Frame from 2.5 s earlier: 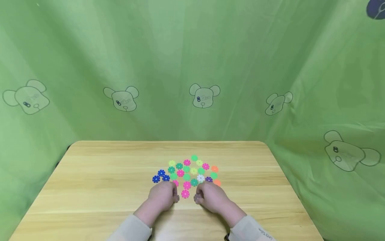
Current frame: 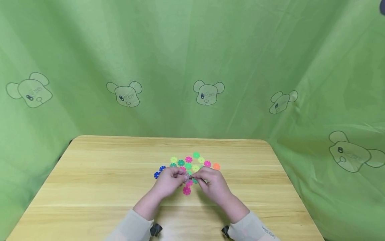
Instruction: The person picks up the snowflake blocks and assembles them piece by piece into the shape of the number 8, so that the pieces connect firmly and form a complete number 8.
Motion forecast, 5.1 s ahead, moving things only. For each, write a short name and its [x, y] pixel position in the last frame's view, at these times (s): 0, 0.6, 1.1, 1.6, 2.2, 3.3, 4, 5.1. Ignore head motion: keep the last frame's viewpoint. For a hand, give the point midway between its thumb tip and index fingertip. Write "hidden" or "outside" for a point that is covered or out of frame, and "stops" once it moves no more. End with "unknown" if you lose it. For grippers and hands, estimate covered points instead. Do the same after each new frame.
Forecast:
brown snowflake block: [186, 178] [183, 177] [183, 177] [183, 178] [184, 178] [184, 179] [185, 179] [183, 186]
green snowflake block: hidden [203, 182] [203, 182] [203, 182] [203, 181] [197, 173] [196, 174] [193, 176]
right hand: [202, 176] [213, 171] [213, 183] [212, 183] [213, 182] [208, 172] [208, 173] [206, 174]

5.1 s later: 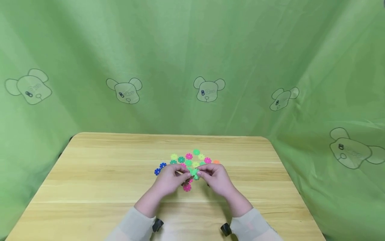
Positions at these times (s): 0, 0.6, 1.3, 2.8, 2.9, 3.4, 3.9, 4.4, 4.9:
brown snowflake block: [209, 184] [209, 184] [209, 184] [201, 171] [200, 171] [198, 172] [198, 172] [197, 173] [196, 175]
right hand: [206, 171] [209, 169] [218, 181] [211, 170] [211, 169] [208, 171] [209, 171] [207, 172] [205, 175]

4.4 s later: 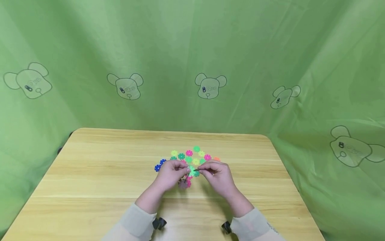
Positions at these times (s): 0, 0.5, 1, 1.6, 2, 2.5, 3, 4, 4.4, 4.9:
brown snowflake block: [183, 183] [183, 186] [187, 190] [192, 183] [192, 183] [191, 184] [192, 184] [186, 187] [184, 188] [182, 187]
brown snowflake block: [198, 169] [197, 171] [192, 169] [189, 163] [189, 163] [188, 164] [189, 164] [192, 168] [194, 171] [194, 171]
green snowflake block: hidden hidden hidden [218, 182] [218, 182] [217, 181] [217, 181] [203, 164] [202, 163] [199, 168]
right hand: [207, 169] [206, 172] [214, 162] [228, 180] [228, 184] [225, 182] [226, 182] [217, 165] [214, 165] [212, 167]

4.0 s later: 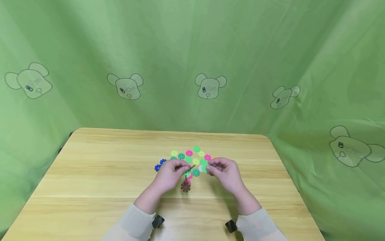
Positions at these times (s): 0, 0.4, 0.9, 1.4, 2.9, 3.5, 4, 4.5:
brown snowflake block: [186, 187] [185, 188] [182, 187] [181, 190] [194, 189] [192, 194] [190, 196] [188, 199]
brown snowflake block: [186, 180] hidden hidden hidden [190, 185] [189, 188] [188, 189] [186, 192]
green snowflake block: [188, 174] [189, 176] hidden hidden [186, 179] [186, 180] [186, 182] [183, 183]
brown snowflake block: [192, 168] [194, 171] [194, 171] hidden [187, 171] [187, 174] stops
green snowflake block: [203, 164] [202, 164] [199, 168] [197, 169] [189, 165] [190, 165] [192, 168] [192, 169]
orange snowflake block: hidden hidden hidden hidden [218, 174] [205, 165] [199, 166] [198, 166]
right hand: [217, 166] [214, 165] [212, 168] [208, 169] [227, 174] [215, 164] [210, 165] [209, 167]

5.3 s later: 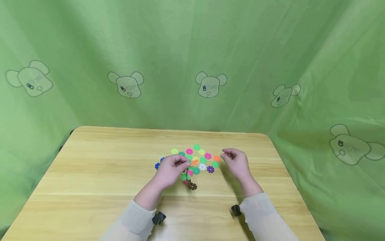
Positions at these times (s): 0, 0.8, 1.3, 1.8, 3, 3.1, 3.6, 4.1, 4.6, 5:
brown snowflake block: [193, 187] [194, 185] [193, 187] [191, 182] [187, 189] [186, 189] [186, 191] [197, 190] [205, 188] [205, 187]
brown snowflake block: [189, 183] [190, 183] [190, 184] [188, 180] [185, 185] [185, 185] [185, 186] [193, 188] [200, 186] [200, 185]
green snowflake block: [185, 177] [186, 177] [186, 178] hidden [184, 179] [183, 179] [184, 181] [189, 184] [192, 184] [193, 184]
brown snowflake block: [186, 172] [187, 172] [186, 173] [185, 172] hidden hidden hidden hidden [189, 180] [190, 180]
orange snowflake block: [195, 163] [195, 161] [194, 162] [193, 161] [194, 163] [194, 163] [195, 165] [193, 169] [188, 167] [188, 167]
orange snowflake block: [217, 159] [217, 158] [217, 159] [211, 155] [200, 158] [201, 158] [200, 162] [197, 164] [191, 161] [190, 160]
right hand: [230, 153] [227, 157] [227, 158] [223, 154] [213, 158] [213, 158] [212, 160] [210, 162] [227, 159] [226, 164]

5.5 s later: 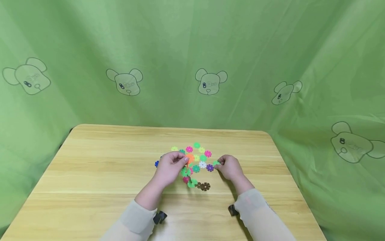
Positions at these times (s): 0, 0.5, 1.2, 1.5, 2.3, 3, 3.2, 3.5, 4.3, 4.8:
brown snowflake block: [205, 187] [204, 192] [204, 195] [203, 197] [199, 187] [198, 187] [201, 185] [206, 179] [203, 181] [197, 183]
brown snowflake block: [200, 185] [198, 190] [198, 192] [197, 193] [194, 186] [192, 185] [195, 183] [201, 180] [197, 181] [192, 183]
green snowflake block: [217, 163] [211, 159] [202, 157] [200, 159] [194, 157] [191, 155] [190, 155] [191, 154] [190, 155] [193, 158]
purple snowflake block: [210, 168] [210, 168] [210, 168] [210, 168] [210, 168] [208, 167] [208, 167] [209, 168] [211, 168] [203, 156]
right hand: [226, 164] [221, 159] [214, 156] [211, 158] [215, 155] [218, 166] [218, 167] [219, 169] [220, 167] [214, 155]

